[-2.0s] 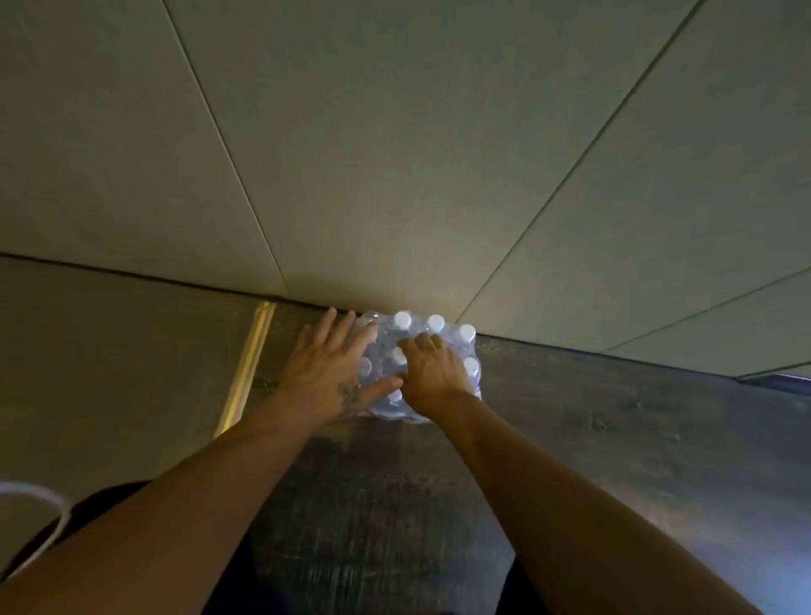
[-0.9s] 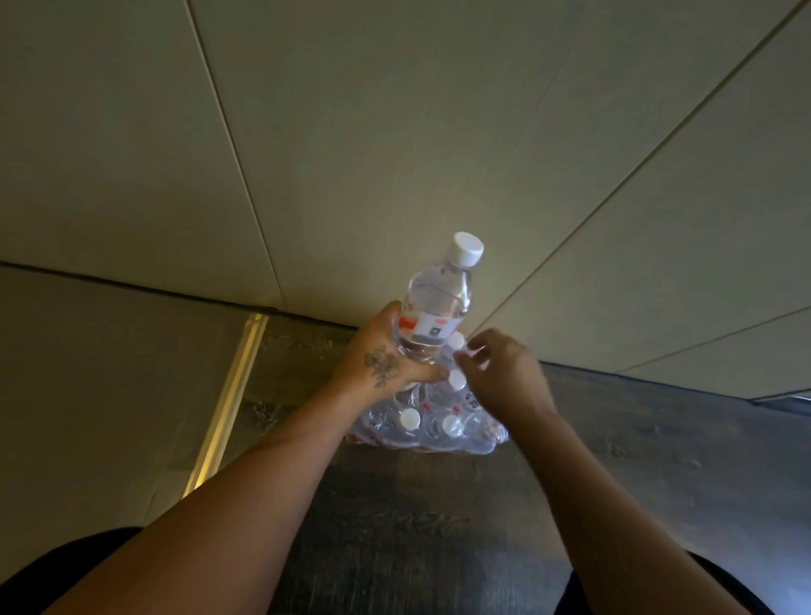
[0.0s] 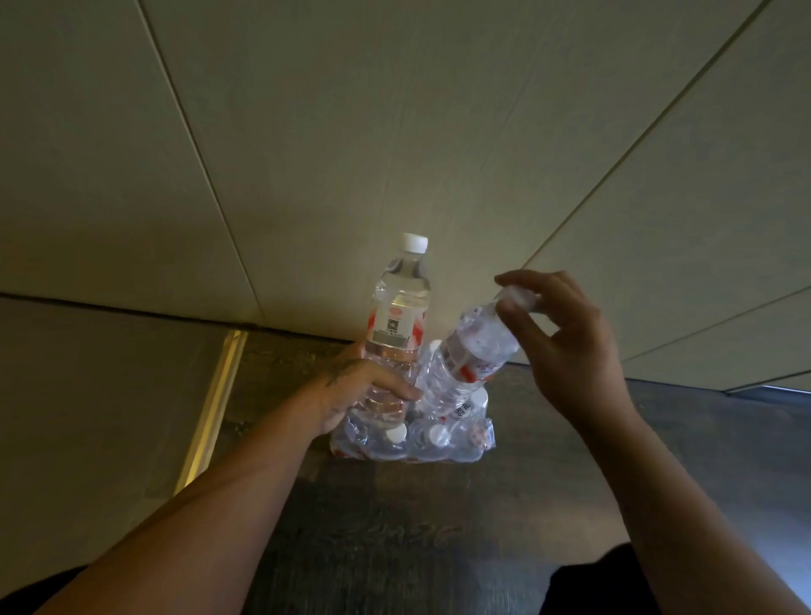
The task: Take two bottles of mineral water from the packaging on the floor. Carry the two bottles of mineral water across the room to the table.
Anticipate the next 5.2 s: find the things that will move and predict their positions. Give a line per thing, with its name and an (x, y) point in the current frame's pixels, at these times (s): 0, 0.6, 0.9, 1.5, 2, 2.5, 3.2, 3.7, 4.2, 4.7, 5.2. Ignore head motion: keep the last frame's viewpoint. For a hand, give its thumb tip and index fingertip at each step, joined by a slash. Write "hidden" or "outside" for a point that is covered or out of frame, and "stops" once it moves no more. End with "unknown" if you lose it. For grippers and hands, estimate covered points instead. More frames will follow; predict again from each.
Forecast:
clear water bottle with white cap and red-white label: (397, 330) (410, 332) (416, 341) hidden hidden hidden hidden hidden hidden hidden hidden
clear water bottle with white cap and red-white label: (473, 351) (476, 322) (495, 338) hidden hidden hidden hidden hidden hidden hidden hidden
left hand: (423, 402)/(414, 359) (425, 396)/(433, 363) (447, 409)/(435, 365) unknown
right hand: (506, 303)/(502, 281) (443, 349)/(477, 290) (466, 351)/(478, 326) unknown

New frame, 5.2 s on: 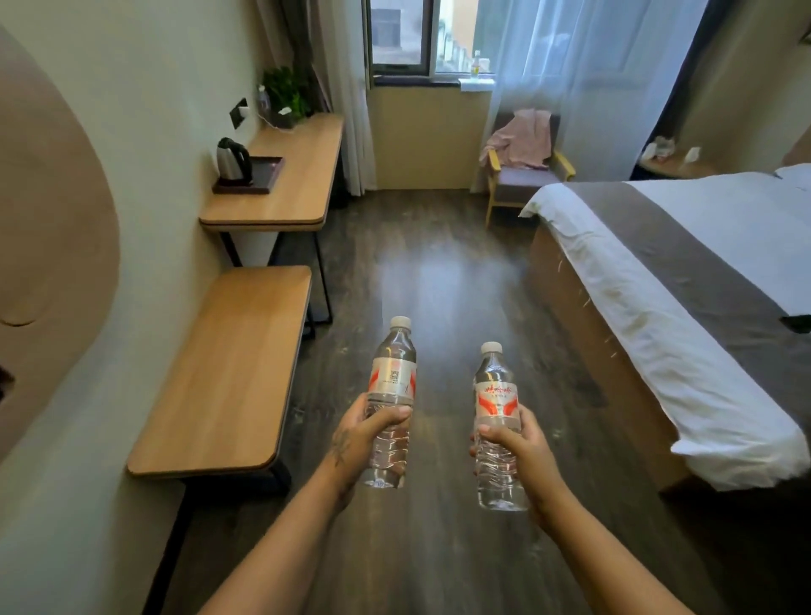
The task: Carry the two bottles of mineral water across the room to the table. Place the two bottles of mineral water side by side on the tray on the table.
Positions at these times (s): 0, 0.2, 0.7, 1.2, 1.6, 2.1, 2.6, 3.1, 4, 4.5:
clear water bottle with white cap and red-white label: (392, 402) (390, 305) (394, 177) (382, 131) (384, 107) (380, 89) (368, 75) (343, 70) (299, 96) (277, 99)
clear water bottle with white cap and red-white label: (498, 425) (472, 331) (443, 196) (422, 141) (418, 113) (411, 96) (398, 82) (371, 75) (305, 95) (290, 97)
left hand: (408, 415)/(400, 399) (404, 309)/(398, 306) (405, 174)/(397, 184) (387, 126)/(385, 135) (389, 104)/(387, 111) (384, 86)/(382, 93) (372, 73)/(371, 80) (348, 68)/(344, 74) (305, 90)/(298, 104) (283, 94)/(278, 104)
right hand: (480, 431)/(495, 409) (459, 334)/(471, 321) (435, 197)/(440, 195) (414, 138)/(421, 143) (413, 111)/(417, 115) (406, 93)/(410, 98) (392, 79)/(398, 86) (368, 75)/(369, 74) (309, 96)/(301, 96) (293, 96)/(285, 101)

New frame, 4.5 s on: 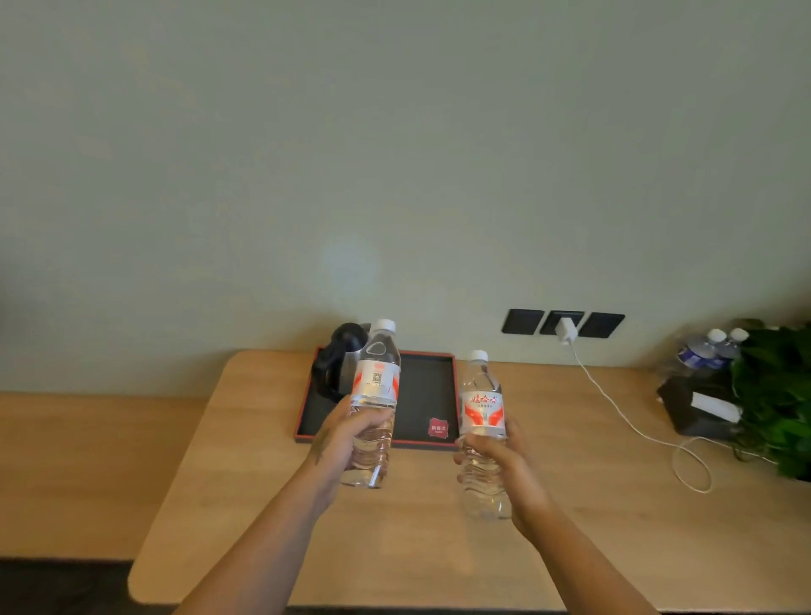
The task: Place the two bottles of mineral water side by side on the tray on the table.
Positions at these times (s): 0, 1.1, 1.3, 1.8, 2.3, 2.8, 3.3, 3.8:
clear water bottle with white cap and red-white label: (373, 403) (420, 338) (420, 342) (422, 348) (424, 345) (428, 334) stops
clear water bottle with white cap and red-white label: (483, 432) (451, 341) (447, 345) (450, 347) (450, 345) (448, 338) stops
left hand: (389, 417)/(386, 408) (429, 358)/(422, 332) (428, 362)/(420, 336) (428, 369)/(419, 345) (430, 362)/(424, 338) (425, 319)/(442, 316) (432, 319)/(428, 313) (436, 321)/(428, 316)
right hand: (465, 445)/(476, 420) (444, 356)/(452, 333) (440, 361)/(448, 336) (442, 361)/(449, 337) (441, 358)/(451, 330) (452, 321)/(447, 311) (450, 324)/(447, 318) (451, 324)/(448, 318)

